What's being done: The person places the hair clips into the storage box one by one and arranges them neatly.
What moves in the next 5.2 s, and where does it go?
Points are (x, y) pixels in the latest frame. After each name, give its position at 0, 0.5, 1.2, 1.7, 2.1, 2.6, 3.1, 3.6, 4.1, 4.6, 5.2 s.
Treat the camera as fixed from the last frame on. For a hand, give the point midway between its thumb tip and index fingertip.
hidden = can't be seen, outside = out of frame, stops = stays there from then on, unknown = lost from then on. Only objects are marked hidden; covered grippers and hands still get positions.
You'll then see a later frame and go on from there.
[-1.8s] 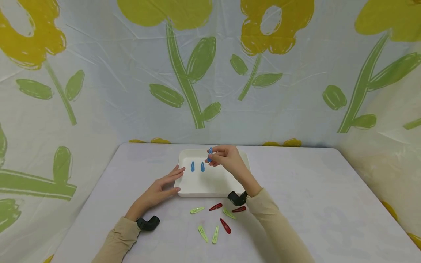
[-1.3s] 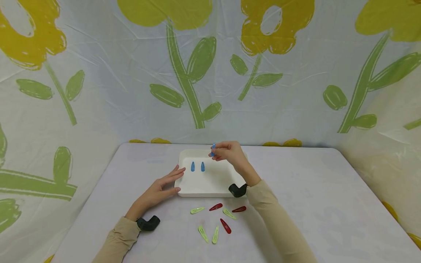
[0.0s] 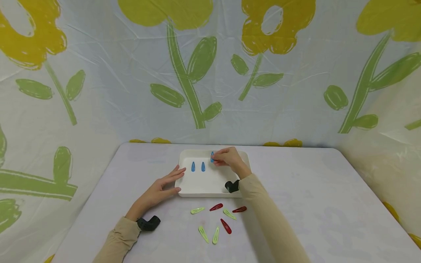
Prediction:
blue hair clip: (212, 157) (213, 164) stops
right hand: (213, 158) (214, 164) (213, 167) (214, 168) (215, 167) (214, 168) (214, 168) (215, 168) (217, 164) (219, 161) (221, 166)

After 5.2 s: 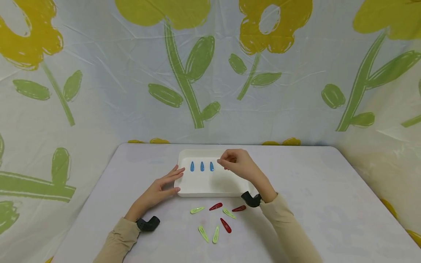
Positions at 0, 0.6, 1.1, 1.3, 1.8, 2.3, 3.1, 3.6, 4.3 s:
red hair clip: (216, 206) (216, 206) (216, 206) (216, 206) (213, 207) (212, 208) (211, 210) (209, 209) (210, 198)
right hand: (221, 165) (218, 187) (216, 199) (214, 204) (215, 208) (214, 209) (213, 211) (210, 210) (211, 200)

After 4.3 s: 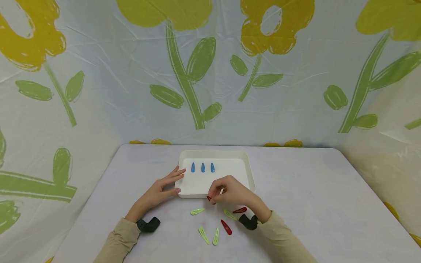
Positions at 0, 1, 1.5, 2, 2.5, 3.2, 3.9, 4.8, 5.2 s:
red hair clip: (210, 199) (220, 175) (224, 162) (224, 152) (222, 152) (222, 160) (221, 167) stops
right hand: (211, 202) (221, 176) (224, 162) (225, 150) (224, 150) (223, 158) (223, 165) stops

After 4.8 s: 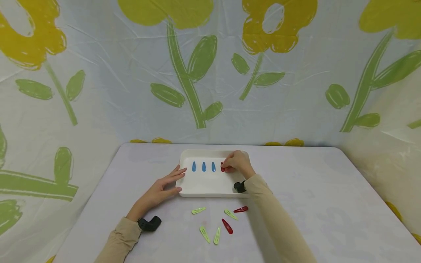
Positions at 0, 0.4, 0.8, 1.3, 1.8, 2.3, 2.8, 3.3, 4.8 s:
right hand: (224, 167) (224, 166) (225, 165) (226, 162) (230, 156) (235, 162) (241, 177) (243, 202) (240, 214)

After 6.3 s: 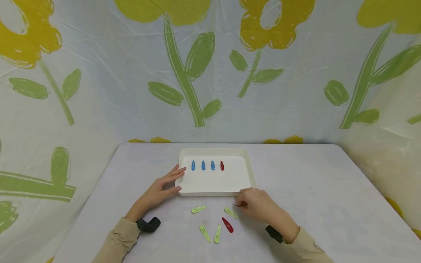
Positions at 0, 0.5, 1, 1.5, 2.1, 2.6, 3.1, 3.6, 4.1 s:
red hair clip: (237, 205) (236, 204) (235, 196) (238, 188) (241, 173) (241, 161) (238, 151) (235, 147) (233, 152)
right hand: (244, 209) (240, 207) (238, 200) (239, 191) (243, 177) (243, 163) (240, 151) (237, 146) (234, 152)

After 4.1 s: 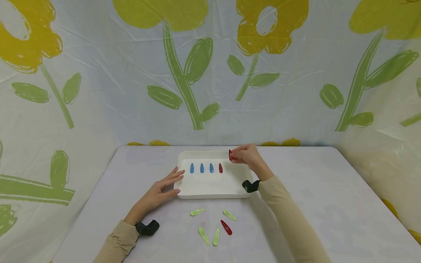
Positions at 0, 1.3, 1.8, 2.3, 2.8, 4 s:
red hair clip: (231, 155) (230, 168) stops
right hand: (232, 154) (232, 167) (231, 168) (232, 168) (231, 168) (231, 162)

